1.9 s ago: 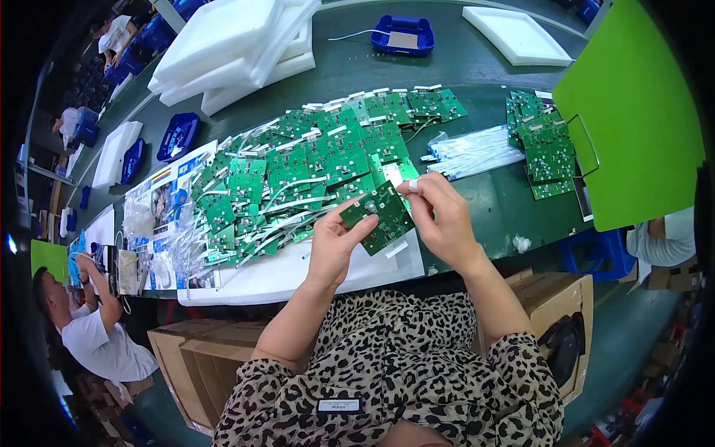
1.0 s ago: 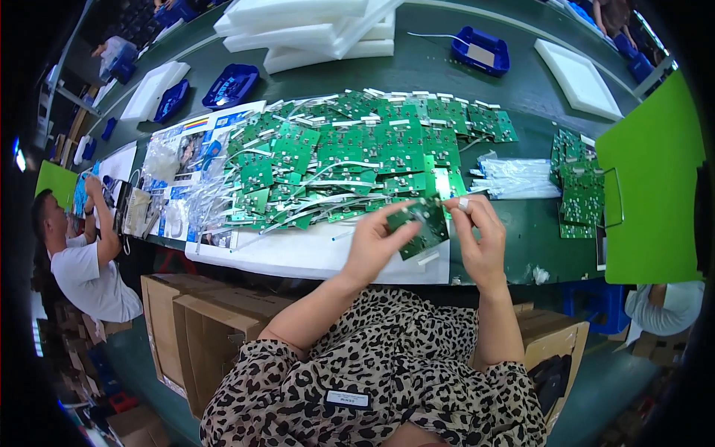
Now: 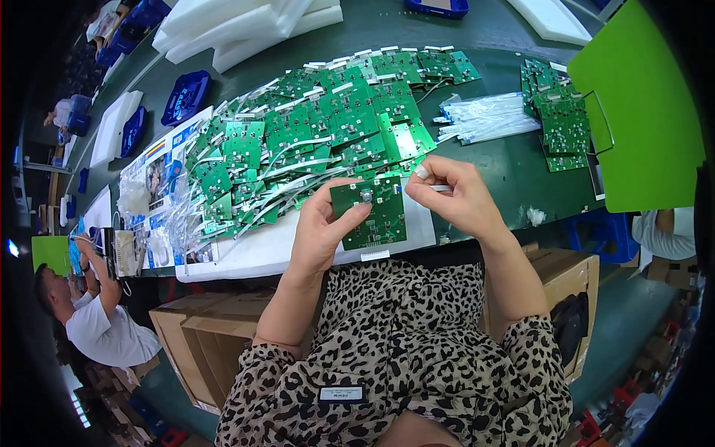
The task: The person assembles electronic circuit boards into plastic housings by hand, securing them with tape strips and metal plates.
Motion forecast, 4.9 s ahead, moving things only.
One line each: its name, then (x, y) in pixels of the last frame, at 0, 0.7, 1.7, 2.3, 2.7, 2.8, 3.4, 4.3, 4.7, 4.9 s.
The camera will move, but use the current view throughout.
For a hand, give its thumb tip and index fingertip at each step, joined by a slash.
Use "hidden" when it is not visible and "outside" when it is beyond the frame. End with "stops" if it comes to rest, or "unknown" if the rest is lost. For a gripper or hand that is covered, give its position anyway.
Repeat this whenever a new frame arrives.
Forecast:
green circuit board with tan back: (370, 213) (373, 217) (394, 197) (478, 219) (471, 218) (472, 211) (428, 150) (406, 159) (404, 157) (403, 163)
white ribbon cable: (442, 190) (449, 229) (428, 233) hidden hidden hidden (487, 247) (459, 237) stops
blue plastic housing: (185, 97) (185, 97) (185, 97) (213, 87) (150, 110) (131, 105) (398, 156) (412, 180) stops
left hand: (367, 207)/(363, 184) (370, 210)/(366, 189) (316, 179)/(328, 190) (208, 108)/(209, 113) (154, 130)/(157, 127) (121, 143)/(127, 137) (344, 164)/(340, 132) (384, 178)/(361, 146) (384, 177)/(364, 153) (356, 167)/(358, 158)
right hand: (411, 188)/(420, 192) (409, 192)/(411, 198) (410, 191)/(412, 183) (488, 213)/(488, 212) (482, 213)/(485, 213) (483, 204)/(485, 205) (459, 153)/(456, 152) (427, 166)/(441, 170) (424, 160)/(439, 161) (428, 166)/(442, 164)

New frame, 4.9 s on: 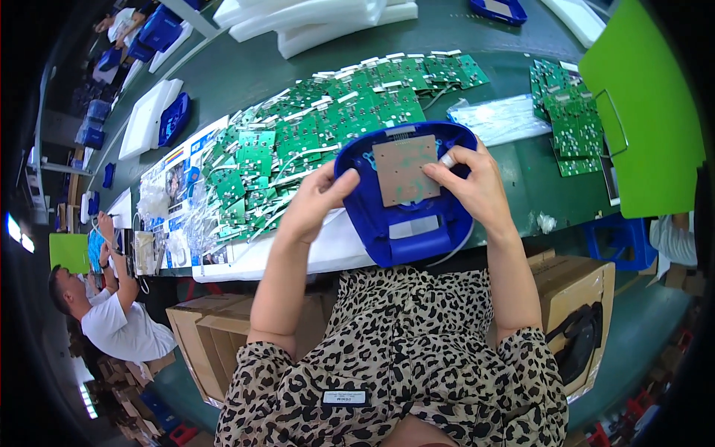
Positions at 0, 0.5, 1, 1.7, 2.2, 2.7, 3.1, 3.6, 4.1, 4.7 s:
green circuit board with tan back: (407, 170) (199, 89) (207, 67) (280, 38) stops
white ribbon cable: (458, 246) (330, 43) hidden hidden (243, 45) stops
blue plastic housing: (407, 191) (222, 88) (213, 62) (279, 33) stops
green circuit board with tan back: hidden hidden hidden hidden (559, 119) (558, 105) (431, 150) (395, 171) (382, 164) (399, 168)
green circuit board with tan back: hidden hidden hidden hidden (589, 119) (593, 105) (496, 126) (449, 129) (426, 116) (438, 122)
left hand: (358, 174)/(363, 165) (212, 127)/(230, 123) (223, 79)/(226, 77) (232, 60)/(240, 62) (305, 122)/(317, 117) (351, 157)/(359, 150) (441, 160)/(440, 138) (373, 183)/(399, 155) (368, 172)/(381, 145) (371, 178)/(395, 152)
right hand: (431, 172)/(447, 170) (519, 161)/(514, 153) (461, 224)/(466, 216) (464, 217)/(476, 212) (583, 108)/(586, 97) (603, 87)/(602, 77) (520, 100)/(525, 83) (479, 125)/(483, 124) (421, 255)/(435, 253) (425, 178)/(435, 178)

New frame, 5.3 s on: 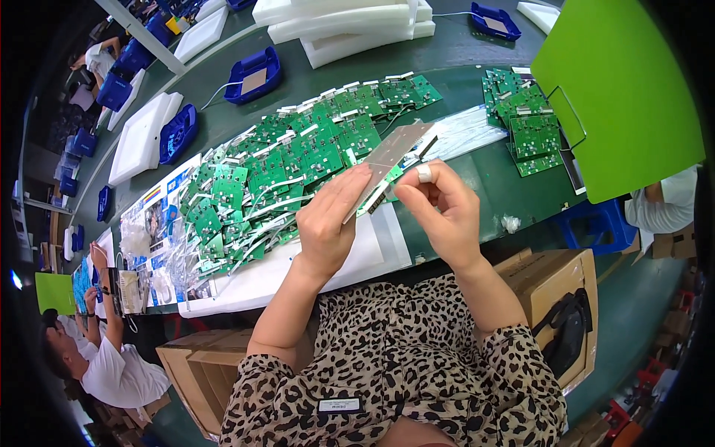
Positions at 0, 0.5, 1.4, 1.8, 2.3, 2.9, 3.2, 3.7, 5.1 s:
green circuit board with tan back: (372, 184) (374, 188) (358, 198) (342, 206) (359, 214) (349, 235) (335, 226) (323, 225) (357, 246)
green circuit board with tan back: (407, 142) (412, 148) (435, 181) (419, 188) (428, 203) (392, 228) (407, 227) (416, 212) (416, 212)
left hand: (351, 195)/(366, 171) (354, 198)/(373, 175) (360, 194)/(362, 181) (348, 203)/(349, 183) (361, 211)/(365, 195) (343, 230)/(353, 217) (326, 229)/(332, 203) (311, 229)/(303, 218) (340, 232)/(343, 219)
right hand: (399, 195)/(405, 190) (401, 197)/(411, 194) (521, 219)/(523, 230) (517, 218)/(521, 227) (510, 208)/(507, 194) (409, 225)/(397, 209) (417, 227)/(410, 205) (425, 163)/(425, 159) (351, 224)/(354, 210)

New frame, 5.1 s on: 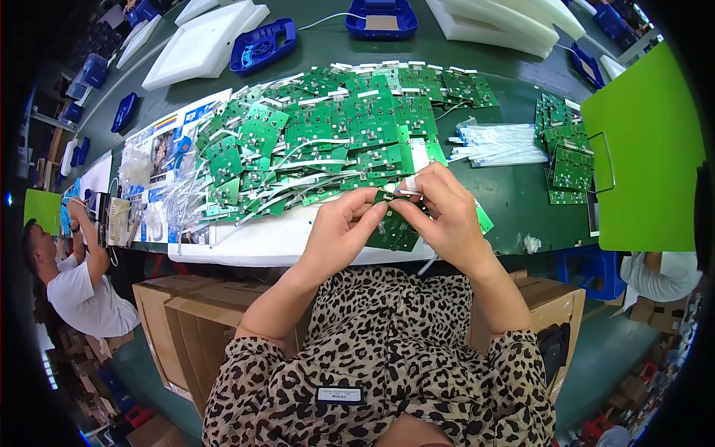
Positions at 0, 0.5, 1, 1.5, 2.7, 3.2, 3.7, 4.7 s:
blue plastic housing: (263, 47) (263, 47) (263, 47) (263, 47) (263, 47) (263, 47) (309, 40) (467, 155)
green circuit board with tan back: (391, 227) (392, 229) (392, 250) (390, 257) (381, 259) (439, 167) (517, 204) (455, 141)
white ribbon cable: (429, 263) (444, 271) (433, 213) (434, 222) (428, 213) (479, 258) (514, 291) hidden
left hand: (385, 209)/(389, 196) (384, 211)/(387, 203) (390, 229)/(396, 225) (393, 237)/(395, 235) (391, 222)/(390, 219) (398, 127)/(401, 152) (306, 54)/(304, 57) (405, 137)/(404, 133)
right hand: (400, 204)/(409, 190) (414, 207)/(421, 199) (425, 216)/(423, 212) (417, 225)/(425, 223) (404, 226)/(400, 225) (457, 182)/(466, 171) (526, 218)/(526, 213) (479, 153)/(479, 156)

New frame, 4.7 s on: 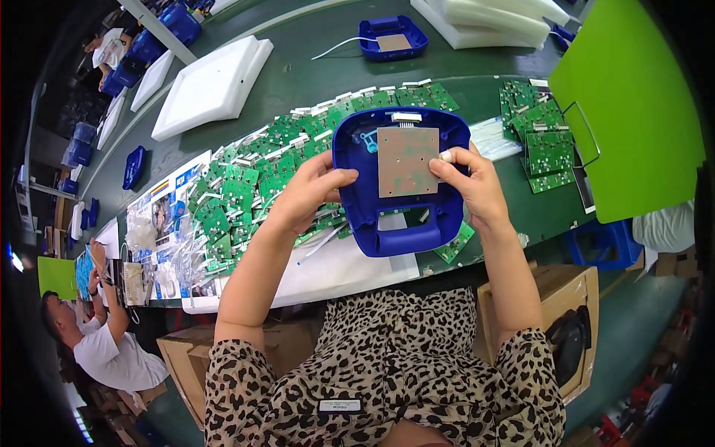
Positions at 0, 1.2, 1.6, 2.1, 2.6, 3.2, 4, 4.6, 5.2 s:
blue plastic housing: (401, 181) (383, 198) (375, 204) (363, 205) (347, 213) (352, 209) (384, 204) (389, 201) (268, 46)
green circuit board with tan back: (408, 161) (383, 177) (375, 185) (364, 184) (346, 189) (349, 189) (385, 187) (388, 180) (250, 54)
white ribbon cable: hidden hidden hidden hidden (424, 278) (417, 197) (436, 252) (444, 244) (265, 25)
left hand: (354, 173)/(358, 166) (367, 179)/(347, 157) (356, 191)/(343, 166) (354, 182)/(339, 159) (334, 161)/(339, 164) (343, 188)/(333, 164) (365, 195)/(343, 163) (351, 173)/(348, 161) (228, 70)/(239, 77)
right hand: (433, 168)/(436, 169) (407, 173)/(421, 179) (397, 182)/(418, 181) (390, 179)/(411, 182) (393, 207)/(368, 193) (428, 174)/(424, 140) (407, 194)/(432, 151) (414, 190)/(430, 144) (519, 185)/(513, 173)

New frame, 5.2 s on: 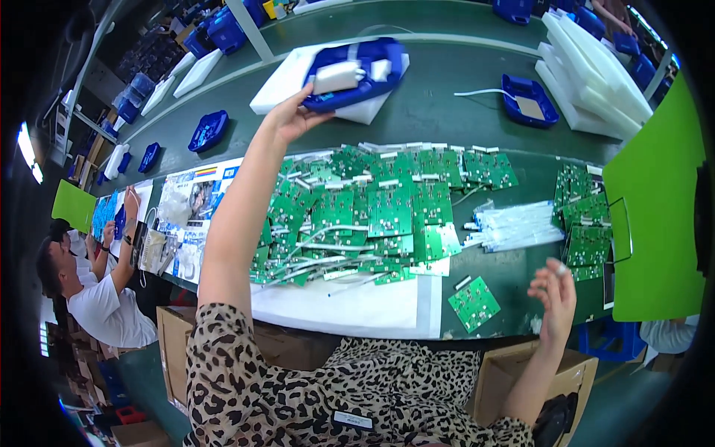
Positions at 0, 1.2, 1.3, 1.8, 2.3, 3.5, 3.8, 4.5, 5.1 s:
blue plastic housing: (354, 74) (376, 92) stops
green circuit board with tan back: (336, 77) (372, 98) (372, 98) (372, 98) (372, 98) (372, 98) (372, 98) (372, 98) hidden
green circuit board with tan back: (474, 304) (488, 311) (483, 314) (476, 296) (447, 302) (395, 307) (397, 307) (393, 317) (399, 314)
white ribbon cable: hidden hidden hidden hidden hidden (506, 225) (492, 233) (467, 295) (458, 293)
left hand: (309, 83)/(316, 93) (472, 310)/(504, 291) (470, 308)/(500, 294) (466, 283)/(471, 259) (436, 297)/(447, 269) (397, 294)/(404, 281) (397, 294)/(403, 279) (399, 301)/(403, 282) (406, 306)/(415, 282)
right hand: (552, 276)/(550, 261) (510, 315)/(514, 306) (511, 321)/(515, 311) (492, 287)/(500, 283) (464, 283)/(471, 280) (484, 232)/(486, 229) (486, 227)/(487, 225) (442, 295)/(435, 289) (439, 290)/(441, 283)

